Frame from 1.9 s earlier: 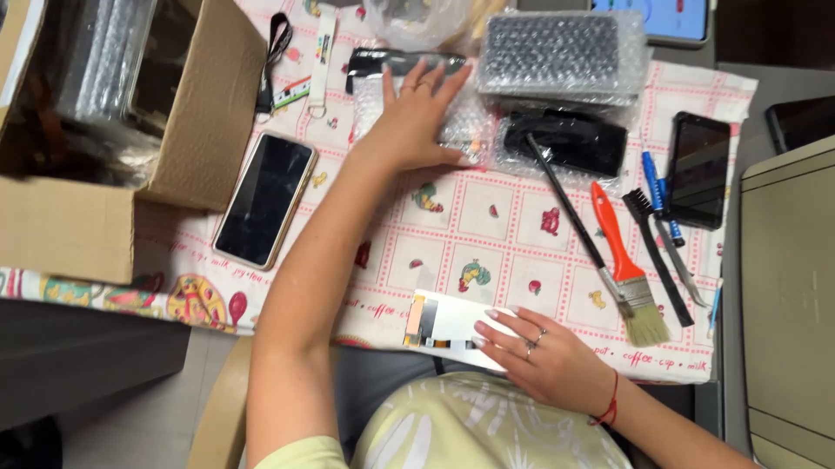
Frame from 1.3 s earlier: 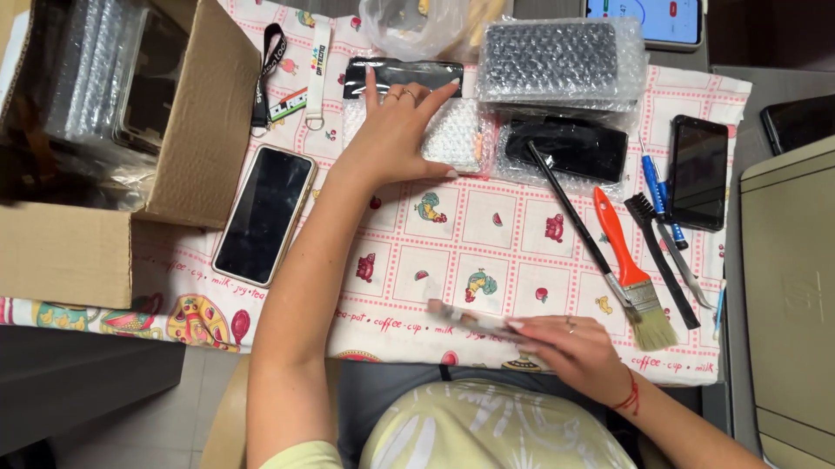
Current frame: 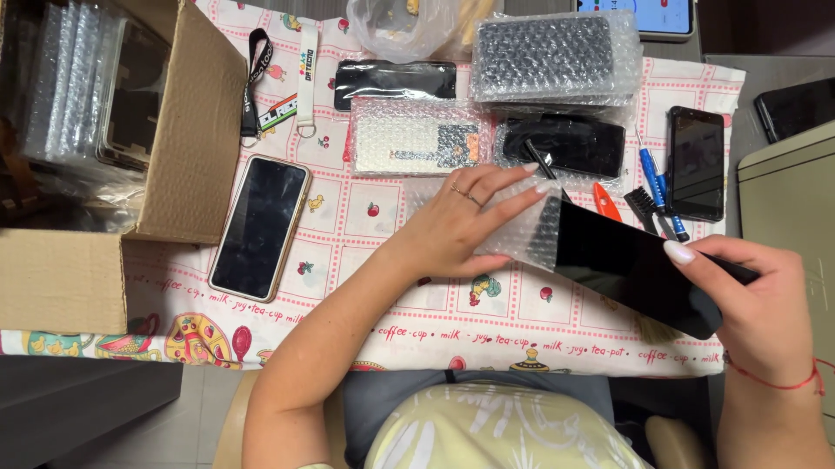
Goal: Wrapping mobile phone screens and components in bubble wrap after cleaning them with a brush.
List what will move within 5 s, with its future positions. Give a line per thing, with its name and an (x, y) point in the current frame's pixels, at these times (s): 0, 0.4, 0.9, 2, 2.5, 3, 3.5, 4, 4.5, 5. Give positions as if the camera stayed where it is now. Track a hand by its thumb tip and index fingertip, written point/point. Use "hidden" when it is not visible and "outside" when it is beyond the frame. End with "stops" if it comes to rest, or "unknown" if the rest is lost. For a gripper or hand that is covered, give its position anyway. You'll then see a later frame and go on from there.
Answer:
black phone screen with white back: (637, 266) (599, 279) (568, 273) (561, 275) (542, 296) (540, 309) (535, 308) (516, 320) (564, 210) (629, 157)
narrow clear bubble wrap pouch: (485, 220) (520, 249) (536, 259) (561, 275) (542, 296) (540, 309) (535, 308) (516, 320) (564, 210) (629, 157)
left hand: (514, 257)/(536, 194) (535, 290)/(561, 234) (548, 308)/(573, 252) (552, 268)/(561, 203) (543, 253)/(542, 246) (546, 252)/(541, 239) (538, 248)/(535, 228) (535, 250)/(543, 231) (491, 201)/(505, 171) (427, 136)/(425, 137)
right hand: (675, 251)/(676, 262) (646, 291)/(622, 258) (630, 301)/(611, 301) (587, 263)/(596, 241) (568, 273)/(579, 252) (569, 266)/(576, 257) (573, 263)/(575, 256) (558, 279)/(549, 298) (651, 188)/(640, 212) (716, 161)/(701, 188)

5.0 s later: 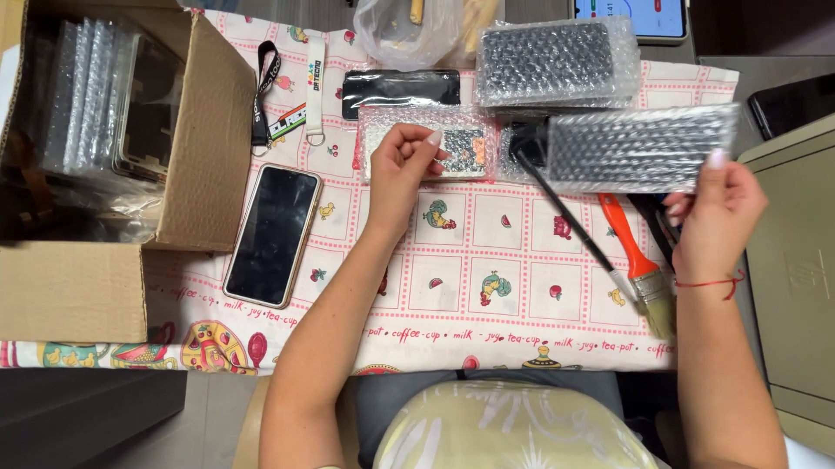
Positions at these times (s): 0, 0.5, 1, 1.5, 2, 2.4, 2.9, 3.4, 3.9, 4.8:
black phone screen with white back: (638, 151) (568, 147) (549, 148) (545, 149) (555, 151) stops
narrow clear bubble wrap pouch: (638, 151) (568, 147) (549, 148) (545, 149) (555, 151) stops
silver-backed phone screen with orange flex cable: (437, 150) (437, 150) (437, 150) (419, 154) (419, 151) (424, 169) (462, 174) (473, 195) (461, 202) (468, 217)
wide clear bubble wrap pouch: (433, 141) (433, 141) (433, 141) (420, 148) (420, 144) (424, 166) (455, 170) (472, 198) (466, 215) (469, 221)
long thin black paintbrush: (579, 232) (579, 232) (579, 232) (579, 232) (538, 234) (601, 251) stops
left hand: (436, 138)/(434, 140) (426, 141)/(423, 139) (429, 147)/(417, 134) (445, 192)/(416, 116) (429, 188)/(402, 129) (443, 190)/(404, 155) (473, 196)/(484, 188) (490, 209)/(467, 208) (465, 224)/(476, 190) (458, 219)/(465, 204)
right hand: (717, 155)/(703, 181) (608, 166)/(646, 132) (538, 181)/(537, 145) (540, 176)/(538, 136) (551, 243)/(537, 216) (615, 263)/(610, 242) (624, 178)/(621, 179) (513, 189)/(503, 180) (494, 207)/(491, 191) (580, 144)/(606, 132)

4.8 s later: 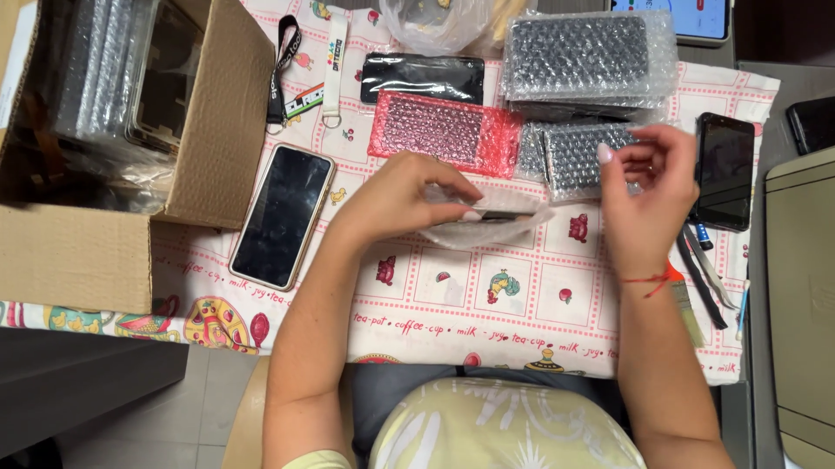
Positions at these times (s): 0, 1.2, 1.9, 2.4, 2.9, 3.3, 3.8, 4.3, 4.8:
silver-backed phone screen with orange flex cable: (485, 215) (515, 210) (511, 220) (512, 228) (513, 232) (525, 156) (576, 201) (607, 194) (602, 196)
wide clear bubble wrap pouch: (485, 219) (522, 221) (508, 239) (508, 246) (512, 248) (541, 165) (585, 208) (617, 204) (615, 210)
left hand: (472, 215)/(481, 200) (501, 246)/(525, 200) (490, 220)/(535, 209) (493, 216)/(532, 214) (494, 212)/(531, 212) (513, 213)/(533, 206) (580, 303)/(573, 310) (563, 255)/(571, 247) (550, 261)/(563, 244)
right hand: (607, 147)/(636, 137) (626, 163)/(652, 158) (531, 242)/(532, 222) (528, 242)/(530, 224) (528, 247)/(532, 223) (554, 247)/(554, 218) (568, 262)/(566, 254) (571, 252)/(577, 241) (576, 251)/(595, 219)

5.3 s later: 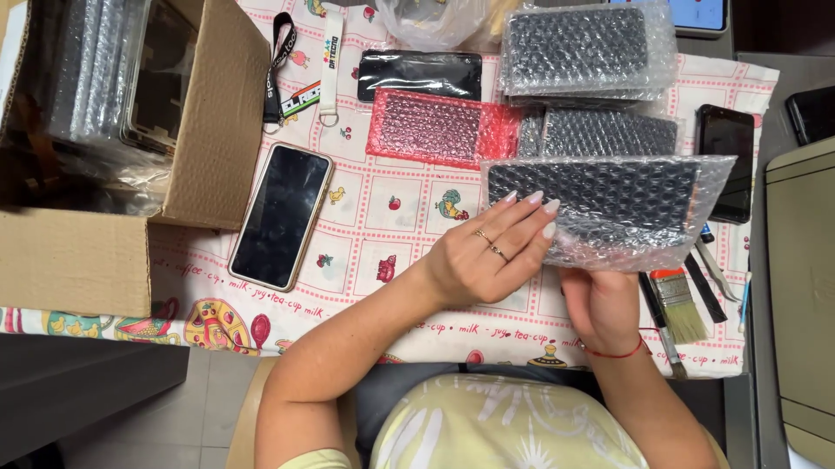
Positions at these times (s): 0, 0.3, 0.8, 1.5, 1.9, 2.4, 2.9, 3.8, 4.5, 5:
silver-backed phone screen with orange flex cable: (594, 195) (590, 203) (589, 187) (565, 189) (546, 200) (547, 201) (560, 205) (586, 199) (577, 224) (556, 225)
wide clear bubble wrap pouch: (604, 211) (598, 213) (595, 195) (578, 198) (556, 207) (553, 206) (561, 202) (591, 190) (579, 207) (566, 204)
left hand: (545, 248)/(551, 235) (540, 242)/(550, 231) (545, 235)/(552, 229) (549, 229)/(569, 211) (537, 217)/(546, 197) (531, 212)/(534, 199) (527, 213)/(541, 200) (469, 184)/(502, 128) (523, 211)/(515, 149) (531, 278)/(538, 155)
right hand: (569, 236)/(577, 214) (561, 233)/(569, 214) (574, 238)/(587, 201) (565, 220)/(585, 207) (539, 219)/(574, 184) (567, 237)/(570, 224) (567, 206)/(568, 194) (592, 224)/(622, 196) (531, 227)/(500, 234) (523, 263)/(523, 248)

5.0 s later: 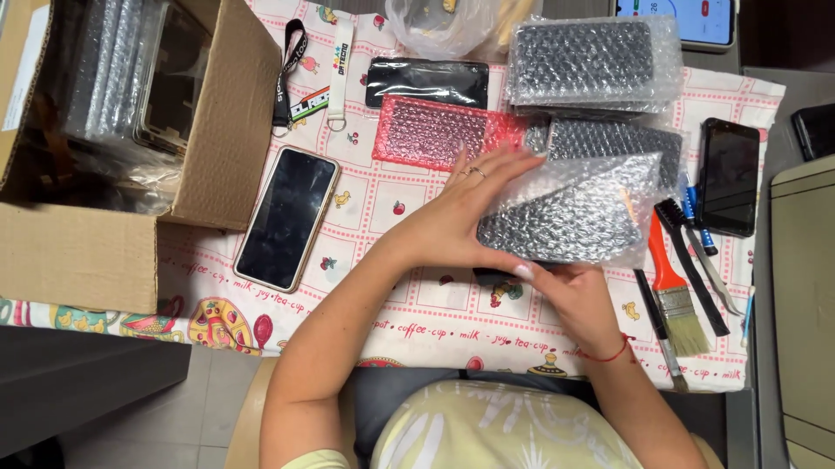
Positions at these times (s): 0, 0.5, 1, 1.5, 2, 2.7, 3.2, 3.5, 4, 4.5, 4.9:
silver-backed phone screen with orange flex cable: (558, 232) (539, 229) (532, 221) (550, 230) (576, 237) (539, 253) stops
wide clear bubble wrap pouch: (569, 211) (548, 200) (521, 197) (475, 142) (434, 131) (430, 137) stops
long thin black paintbrush: (652, 306) (652, 306) (652, 306) (652, 306) (652, 306) (652, 306) (629, 271) (642, 277) (695, 294) (723, 314) (638, 292)
left hand: (533, 283)/(542, 162) (531, 246)/(528, 148) (493, 160)/(491, 169) (420, 112)/(434, 135) (399, 117)/(393, 107) (504, 217)/(512, 196) (490, 266)/(491, 211) (490, 279)/(487, 214) (507, 251)/(485, 207) (445, 230)/(465, 199) (424, 233)/(415, 207)
right hand: (525, 269)/(526, 254) (533, 268)/(519, 250) (530, 259)/(515, 256) (564, 256)/(550, 238) (625, 223)/(542, 212) (683, 250)/(677, 278) (640, 288)/(645, 266) (635, 281)/(642, 267) (656, 248)/(657, 256) (644, 258)/(635, 236) (523, 259)/(516, 250)

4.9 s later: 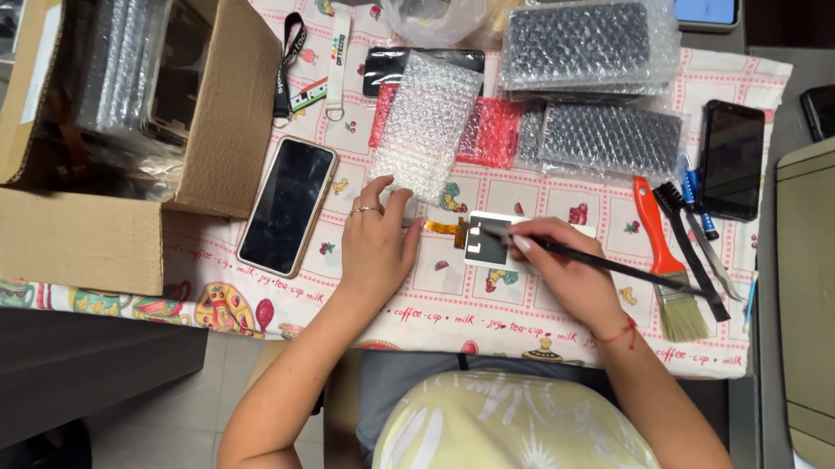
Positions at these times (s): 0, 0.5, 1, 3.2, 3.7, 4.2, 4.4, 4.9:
silver-backed phone screen with orange flex cable: (528, 244) (526, 242) (521, 239) (515, 241) (515, 241) (516, 239) (517, 248) (514, 252)
long thin black paintbrush: (600, 262) (593, 263) (576, 240) (525, 231) (561, 257) (635, 232) (629, 209) (532, 237)
left hand: (416, 220)/(407, 194) (385, 215)/(388, 191) (389, 216)/(396, 203) unknown
right hand: (513, 244)/(506, 234) (504, 257)/(493, 253) (548, 241)/(551, 228) (547, 263)/(536, 229) (555, 263)/(571, 246) (562, 215)/(564, 204) (569, 202)/(566, 191) (494, 232)/(495, 209)

